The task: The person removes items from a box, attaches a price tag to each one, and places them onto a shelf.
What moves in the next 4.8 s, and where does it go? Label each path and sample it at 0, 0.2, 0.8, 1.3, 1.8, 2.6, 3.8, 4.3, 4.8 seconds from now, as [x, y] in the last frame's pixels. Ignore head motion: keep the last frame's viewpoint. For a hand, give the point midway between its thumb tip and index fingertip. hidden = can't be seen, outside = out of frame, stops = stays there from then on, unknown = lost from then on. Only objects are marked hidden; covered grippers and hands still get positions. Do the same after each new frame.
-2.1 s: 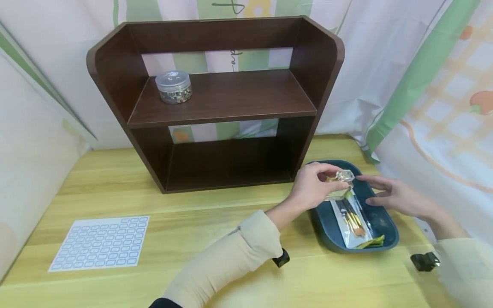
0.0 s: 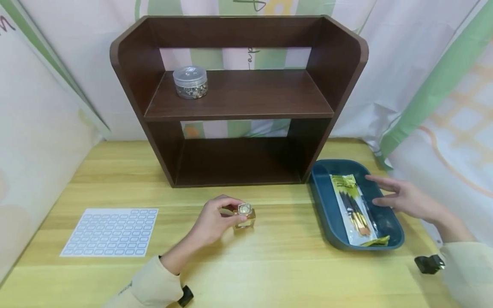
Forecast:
sheet of blue-bordered price labels: [112, 232] [112, 232] [112, 232] [112, 232] [109, 231] [122, 229] [129, 234] stops
left hand: [257, 212] [255, 213] [176, 210] [114, 215] [135, 217] [137, 213] [147, 214] [146, 216] [149, 218]
right hand: [380, 189] [379, 188] [350, 166] [262, 171] [195, 202] [164, 214] [149, 203] [151, 207] [154, 210]

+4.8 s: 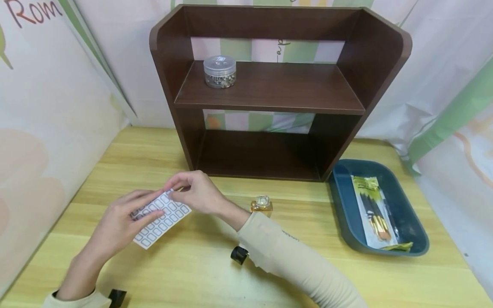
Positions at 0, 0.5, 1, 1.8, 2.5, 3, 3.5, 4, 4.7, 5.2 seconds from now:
sheet of blue-bordered price labels: [156, 216] [155, 218] [155, 218] [142, 212] [128, 205] [135, 213] stops
small price label sticker: hidden hidden [171, 194] [172, 200] [198, 221] [222, 227] [245, 228] [262, 221] [265, 215] [266, 214]
left hand: [172, 203] [172, 203] [171, 203] [155, 195] [140, 190] [156, 198] [195, 197] [249, 205] [267, 209] [267, 210]
right hand: [177, 195] [177, 195] [177, 196] [184, 198] [208, 221] [235, 229] [258, 229] [276, 225] [281, 217] [281, 216]

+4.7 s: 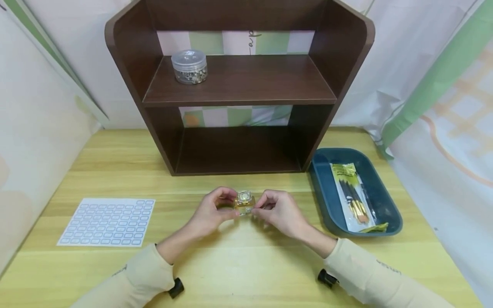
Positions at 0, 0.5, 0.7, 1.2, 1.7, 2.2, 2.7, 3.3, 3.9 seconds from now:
glass perfume bottle: [244, 204] [244, 204] [243, 205] [244, 205] [244, 205] [245, 204] [245, 206] [246, 194] [257, 131]
small price label sticker: [248, 211] [248, 210] [249, 210] [251, 209] [252, 208] [253, 208] [253, 208] [254, 197] [267, 132]
left hand: [249, 205] [250, 206] [250, 205] [249, 206] [249, 207] [250, 206] [249, 205] [250, 192] [261, 126]
right hand: [264, 212] [264, 211] [264, 210] [269, 211] [294, 188] [380, 74] [387, 18] [379, 22] [380, 22]

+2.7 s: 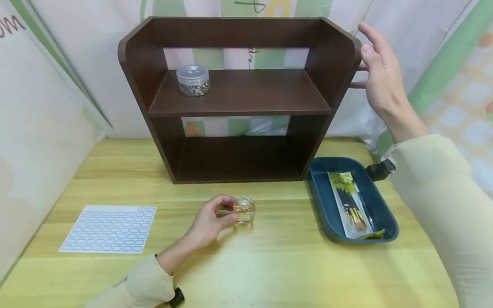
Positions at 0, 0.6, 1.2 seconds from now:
glass perfume bottle: [244, 211] [245, 199] [256, 138]
small price label sticker: [252, 214] [253, 202] [265, 139]
left hand: [249, 211] [249, 197] [259, 134]

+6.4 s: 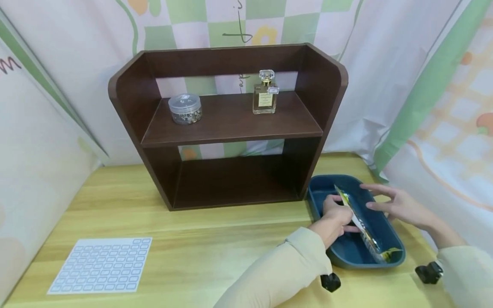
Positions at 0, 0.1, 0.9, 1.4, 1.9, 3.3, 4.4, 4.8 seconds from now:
plastic pack of paintbrushes: [362, 226] [362, 225] [359, 220] [345, 226] [304, 241] [238, 268] stops
left hand: [357, 209] [358, 208] [354, 198] [341, 202] [305, 215] [231, 239] [140, 238] [138, 249]
right hand: [374, 195] [374, 195] [377, 194] [376, 193] [376, 192] [371, 191] [286, 194] [237, 210]

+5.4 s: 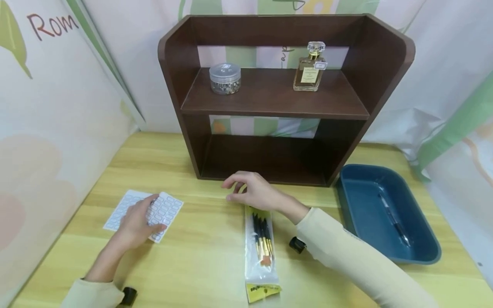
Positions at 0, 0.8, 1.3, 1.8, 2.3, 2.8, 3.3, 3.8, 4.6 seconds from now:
sheet of blue-bordered price labels: [146, 214] [168, 209] [174, 209] [179, 206] [179, 208] [177, 208] [160, 204] [124, 190] [139, 215]
small price label sticker: hidden hidden hidden hidden [196, 190] [194, 192] [219, 194] [236, 203] [255, 216]
left hand: [171, 211] [184, 201] [194, 200] [197, 200] [198, 202] [195, 201] [175, 195] [140, 184] [170, 205]
right hand: [234, 195] [202, 188] [198, 186] [202, 188] [203, 190] [206, 193] [230, 195] [250, 202] [269, 216]

